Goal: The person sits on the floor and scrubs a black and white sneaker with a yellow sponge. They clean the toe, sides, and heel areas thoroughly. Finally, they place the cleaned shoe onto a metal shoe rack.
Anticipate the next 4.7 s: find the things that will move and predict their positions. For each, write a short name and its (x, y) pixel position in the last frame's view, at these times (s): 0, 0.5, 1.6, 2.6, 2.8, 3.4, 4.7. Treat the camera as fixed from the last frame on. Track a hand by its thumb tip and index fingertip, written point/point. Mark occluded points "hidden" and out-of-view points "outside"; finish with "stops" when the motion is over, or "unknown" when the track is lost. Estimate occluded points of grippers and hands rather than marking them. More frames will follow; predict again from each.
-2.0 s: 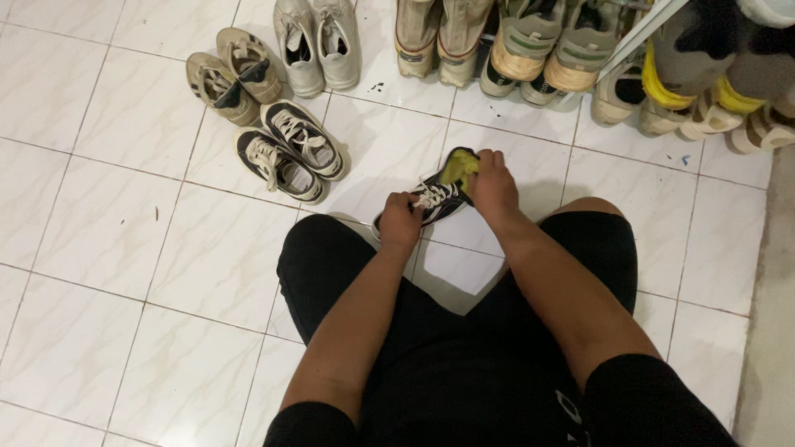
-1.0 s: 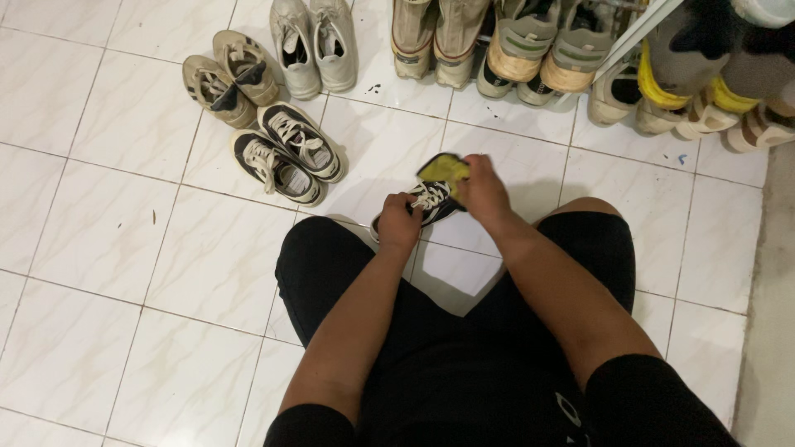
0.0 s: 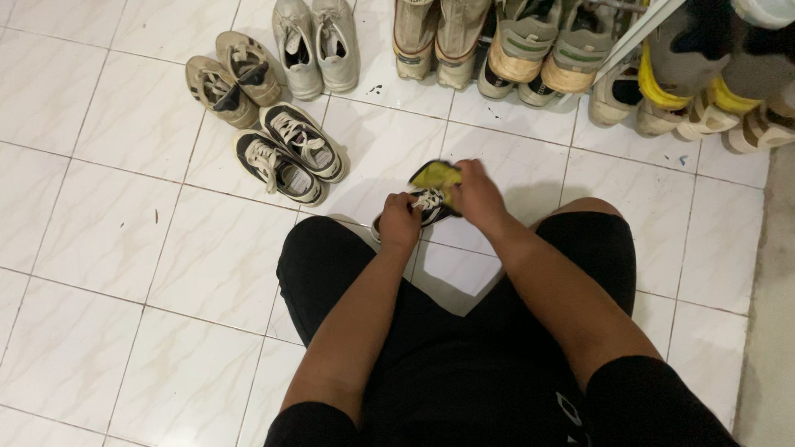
black and white sneaker: (427, 202) (425, 206) (430, 201) (430, 199) (432, 197) (428, 184) (435, 192)
yellow and dark gray sponge cloth: (439, 179) (435, 189) (453, 173) (451, 172) (453, 166) (453, 165) (442, 167)
left hand: (420, 207)/(413, 201) (420, 207)/(413, 202) (418, 208)/(414, 200) (405, 199)/(405, 194) (410, 201)/(414, 194) (411, 203)/(417, 193) (440, 217)/(422, 171)
right hand: (450, 189)/(459, 172) (444, 196)/(450, 175) (462, 180)/(475, 162) (457, 179)/(470, 162) (458, 172)/(474, 156) (459, 175)/(475, 156) (456, 178)/(461, 154)

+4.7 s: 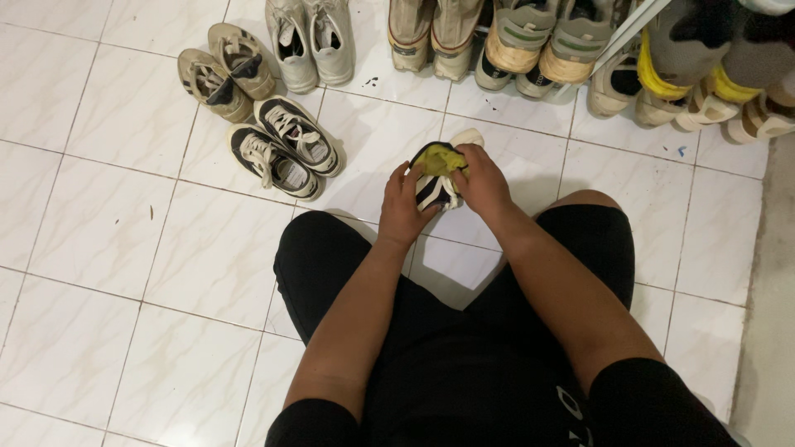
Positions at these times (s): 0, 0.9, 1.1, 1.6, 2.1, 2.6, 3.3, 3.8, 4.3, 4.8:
black and white sneaker: (432, 186) (429, 181) (432, 177) (443, 177) (445, 176) (442, 176) (439, 176) stops
yellow and dark gray sponge cloth: (440, 160) (445, 158) (454, 152) (472, 144) (469, 144) (456, 151) (452, 164) (441, 165) (444, 158) (443, 155)
left hand: (438, 211)/(420, 165) (431, 202)/(394, 175) (427, 203)/(390, 164) (432, 205)/(404, 168) stops
right hand: (454, 171)/(459, 147) (458, 168)/(465, 149) (464, 163)/(474, 144) (477, 151)/(494, 137) (471, 153)/(492, 138) (459, 160)/(478, 144) (464, 178)/(459, 147) (454, 193)/(430, 166) (446, 197)/(436, 166) (438, 183)/(437, 169)

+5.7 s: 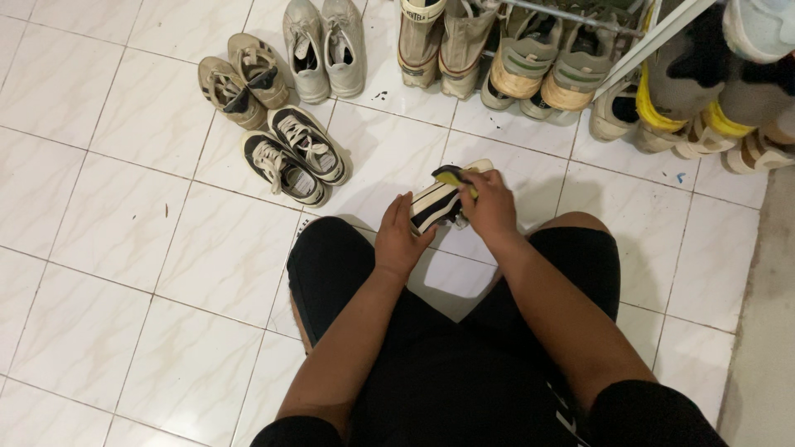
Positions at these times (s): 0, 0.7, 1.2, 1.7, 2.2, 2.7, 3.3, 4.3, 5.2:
yellow and dark gray sponge cloth: (455, 180) (452, 185) (459, 180) (448, 187) (435, 198) (439, 195) (435, 198) (466, 189) (452, 195)
right hand: (461, 187)/(464, 174) (453, 198)/(459, 177) (461, 187)/(471, 173) (449, 191)/(456, 177) (437, 210)/(442, 193) (437, 207)/(444, 191) (436, 212)/(442, 197) (461, 194)/(477, 184) (451, 210)/(457, 194)

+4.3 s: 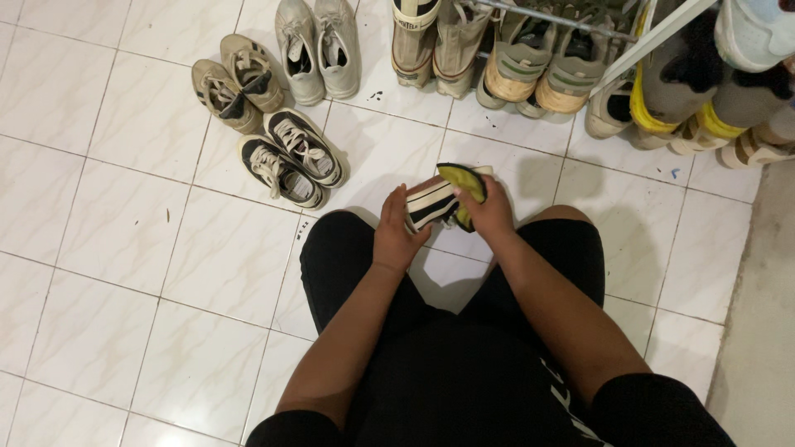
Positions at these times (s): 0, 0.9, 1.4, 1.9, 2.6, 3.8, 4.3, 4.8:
yellow and dark gray sponge cloth: (463, 186) (449, 192) (460, 184) (474, 183) (448, 195) (436, 204) (469, 189) (483, 176)
right hand: (458, 191)/(474, 180) (449, 208)/(454, 192) (461, 200)/(469, 185) (477, 186)/(483, 176) (448, 212)/(453, 201) (440, 221)/(446, 208) (460, 187)/(470, 178) (475, 176)/(487, 167)

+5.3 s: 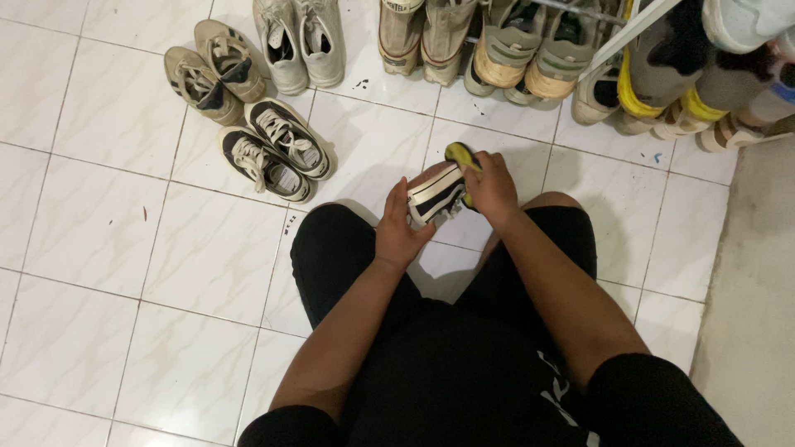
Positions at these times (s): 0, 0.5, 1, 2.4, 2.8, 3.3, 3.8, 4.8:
black and white sneaker: (441, 189) (439, 199) (433, 198) (420, 194) stops
yellow and dark gray sponge cloth: (463, 164) (460, 180) (454, 184) (432, 175) (439, 171) (445, 169) (453, 171) (442, 171)
right hand: (458, 170)/(467, 158) (457, 177)/(467, 172) (453, 191)/(460, 181) (436, 186)/(440, 175) (440, 182)/(445, 172) (442, 179)/(447, 172) (453, 174)/(464, 159) (440, 187)/(443, 165)

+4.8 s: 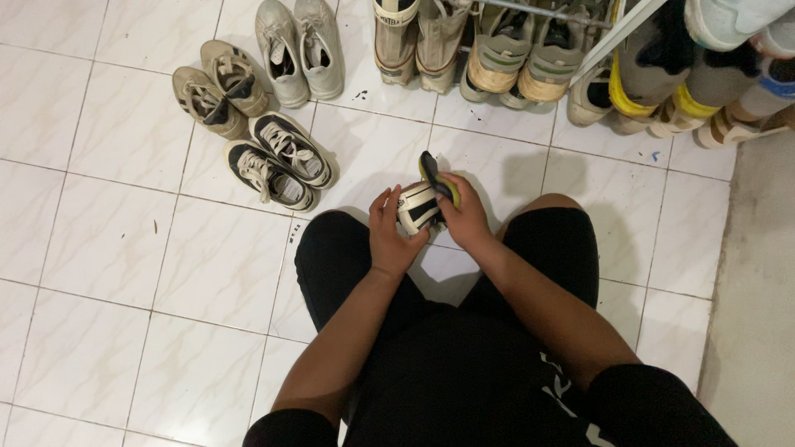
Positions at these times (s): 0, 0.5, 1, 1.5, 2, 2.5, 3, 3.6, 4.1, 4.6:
yellow and dark gray sponge cloth: (439, 180) (447, 183) (442, 196) (429, 199) (432, 199) (433, 197) (436, 189) (431, 183) (429, 191) (421, 199)
right hand: (438, 195)/(440, 174) (453, 201)/(443, 179) (450, 217)/(439, 191) (443, 226)/(428, 196) (445, 226)/(428, 198) (445, 220)/(431, 194) (446, 211)/(433, 186) (447, 211)/(429, 184) (444, 219)/(428, 192) (436, 225)/(419, 199)

